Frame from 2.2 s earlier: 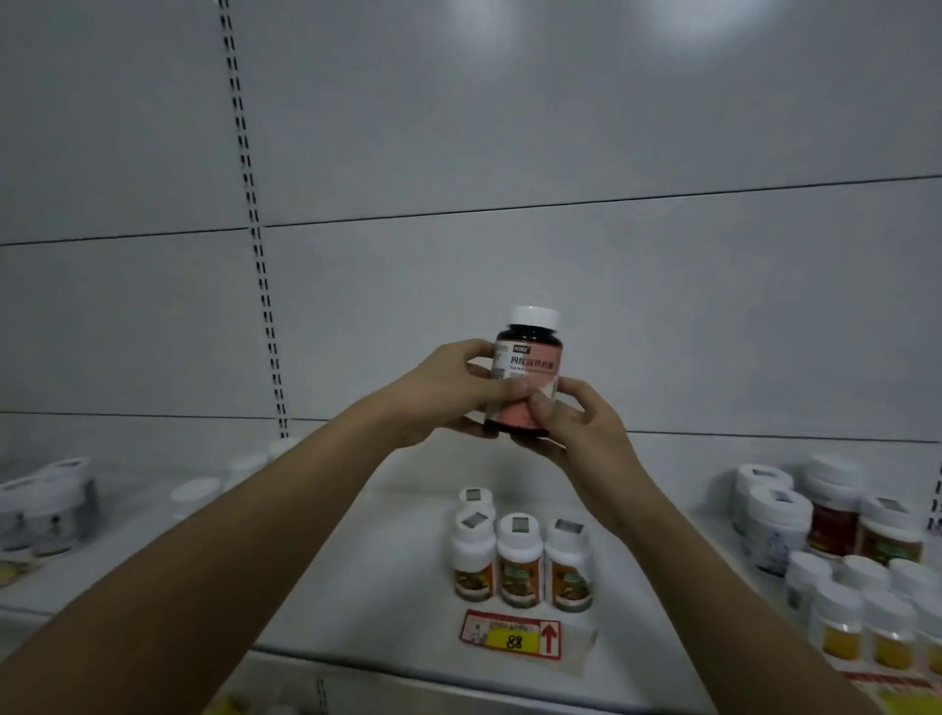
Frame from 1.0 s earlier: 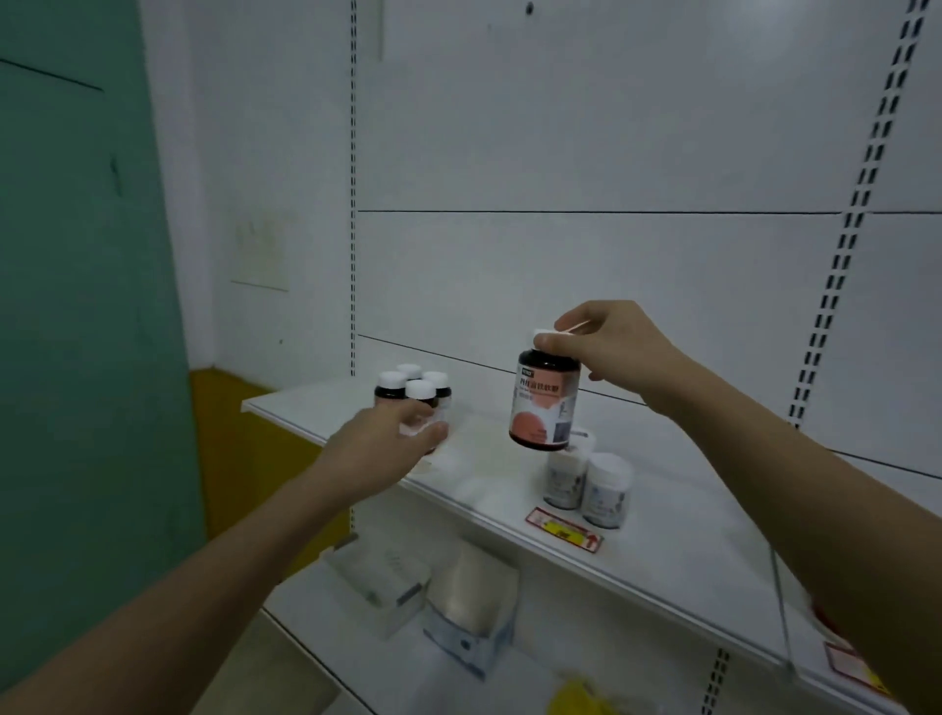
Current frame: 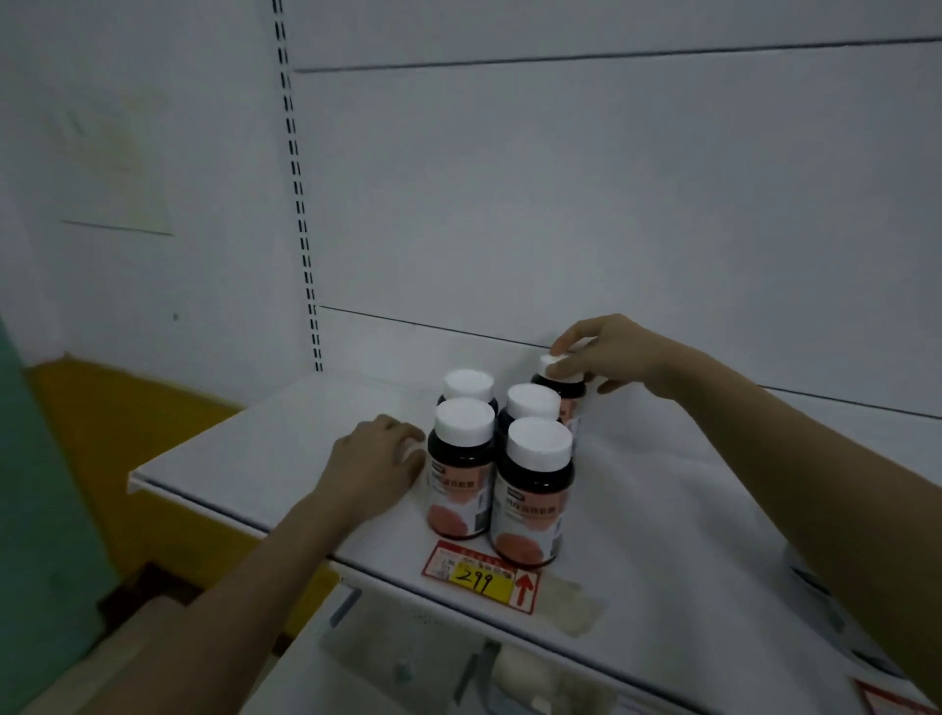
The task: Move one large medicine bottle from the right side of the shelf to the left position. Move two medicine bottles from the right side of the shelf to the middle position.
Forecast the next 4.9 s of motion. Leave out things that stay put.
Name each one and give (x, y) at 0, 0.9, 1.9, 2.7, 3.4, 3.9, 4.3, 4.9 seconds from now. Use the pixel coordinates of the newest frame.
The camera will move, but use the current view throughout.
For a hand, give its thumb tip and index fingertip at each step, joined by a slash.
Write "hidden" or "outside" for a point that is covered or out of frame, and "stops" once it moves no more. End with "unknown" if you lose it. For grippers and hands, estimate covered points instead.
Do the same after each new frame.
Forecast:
left hand: (417, 451)/(420, 431) (425, 395)/(425, 380) unknown
right hand: (547, 370)/(551, 358) (586, 328)/(585, 335) unknown

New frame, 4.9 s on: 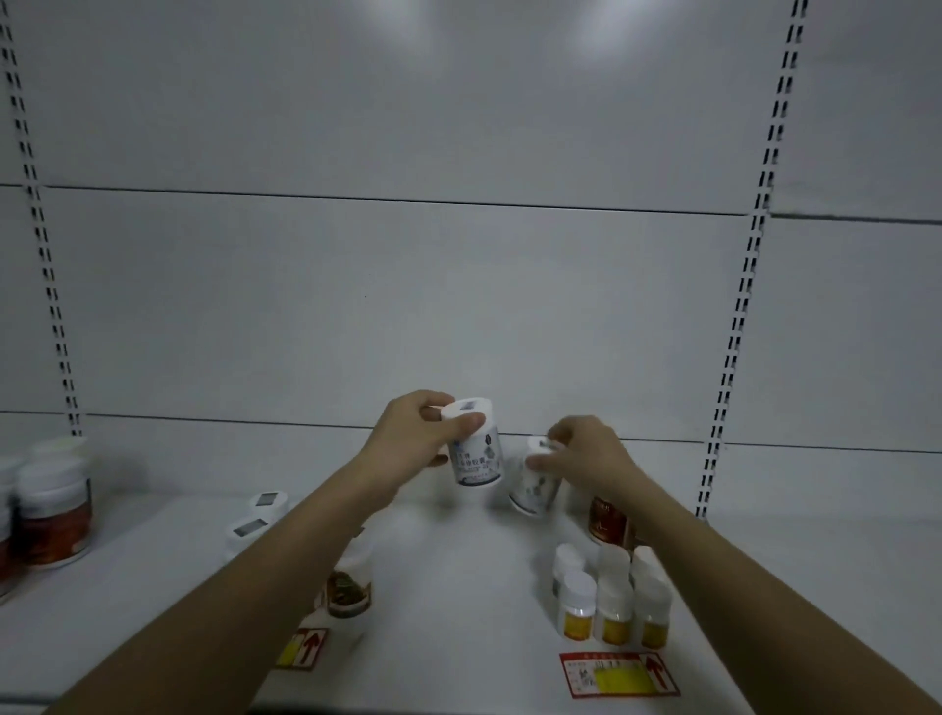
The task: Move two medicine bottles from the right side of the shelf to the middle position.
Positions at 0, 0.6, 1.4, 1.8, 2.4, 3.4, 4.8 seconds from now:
white medicine bottle: (474, 441) (515, 447) (266, 429) outside outside outside hidden
white medicine bottle: (536, 476) (580, 456) (389, 422) outside outside outside outside
left hand: (476, 416)/(460, 406) (530, 407)/(525, 393) (258, 368)/(292, 350) outside outside outside outside
right hand: (530, 458)/(547, 443) (597, 422)/(570, 393) (379, 380)/(366, 350) outside outside outside outside

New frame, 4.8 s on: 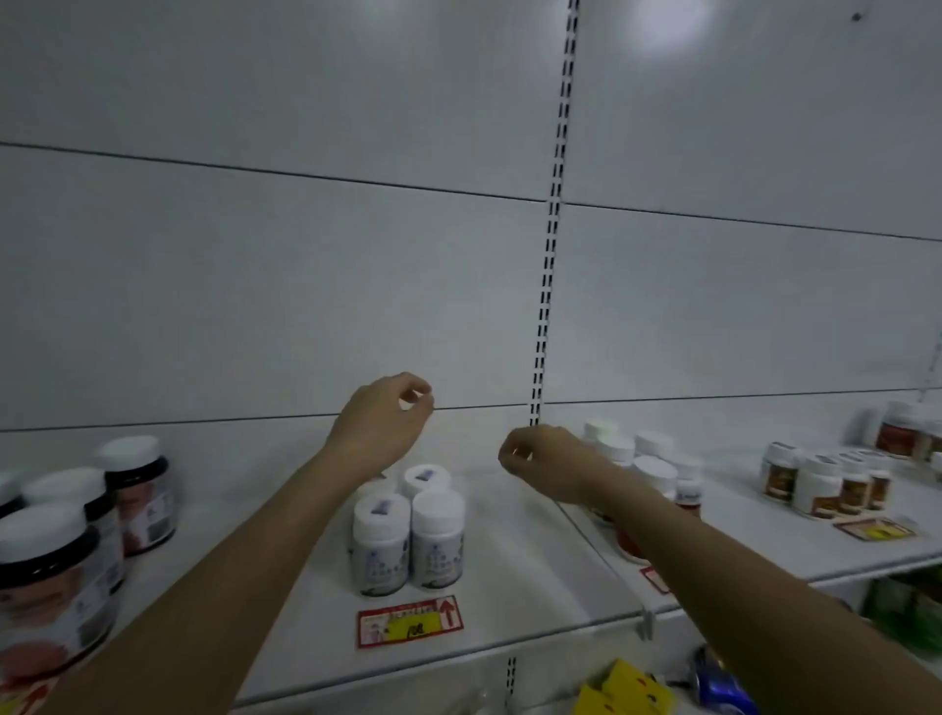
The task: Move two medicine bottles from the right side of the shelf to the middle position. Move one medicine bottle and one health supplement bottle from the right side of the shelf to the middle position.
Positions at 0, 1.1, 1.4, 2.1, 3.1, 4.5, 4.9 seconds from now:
white bottle with red label: (899, 429) (899, 429) (899, 429) (905, 427) (938, 371) (791, 405) (792, 399)
white bottle with orange and green label: (929, 439) (929, 439) (929, 439) (929, 441) outside (851, 386) (818, 446)
left hand: (428, 392)/(432, 390) outside outside (935, 413)/(908, 407) outside (835, 375)/(793, 367) (829, 372)/(792, 363)
right hand: (503, 455)/(501, 461) outside outside outside/(931, 422) outside (866, 369)/(850, 353) (828, 439)/(810, 424)

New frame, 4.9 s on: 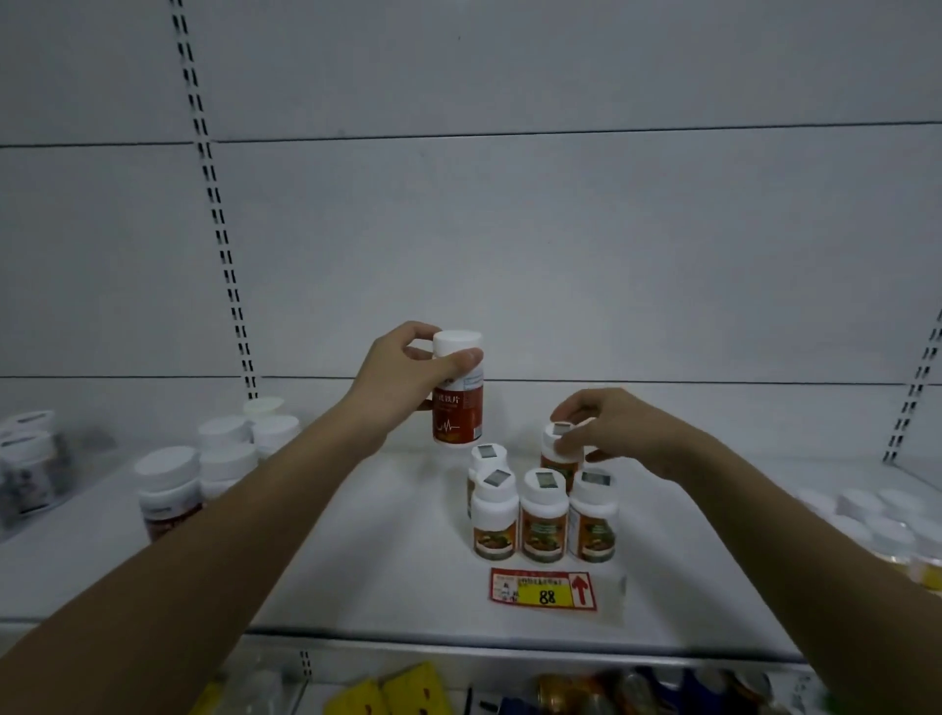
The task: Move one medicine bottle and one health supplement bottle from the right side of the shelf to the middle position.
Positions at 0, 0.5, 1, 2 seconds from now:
white bottle with red label: (458, 388) (425, 368) (346, 401) (332, 440)
left hand: (475, 351)/(451, 337) (446, 326)/(417, 313) (270, 358)/(275, 358) (143, 519)/(157, 501)
right hand: (555, 447)/(550, 423) (440, 385)/(443, 356) (331, 434)/(345, 397) (326, 485)/(322, 453)

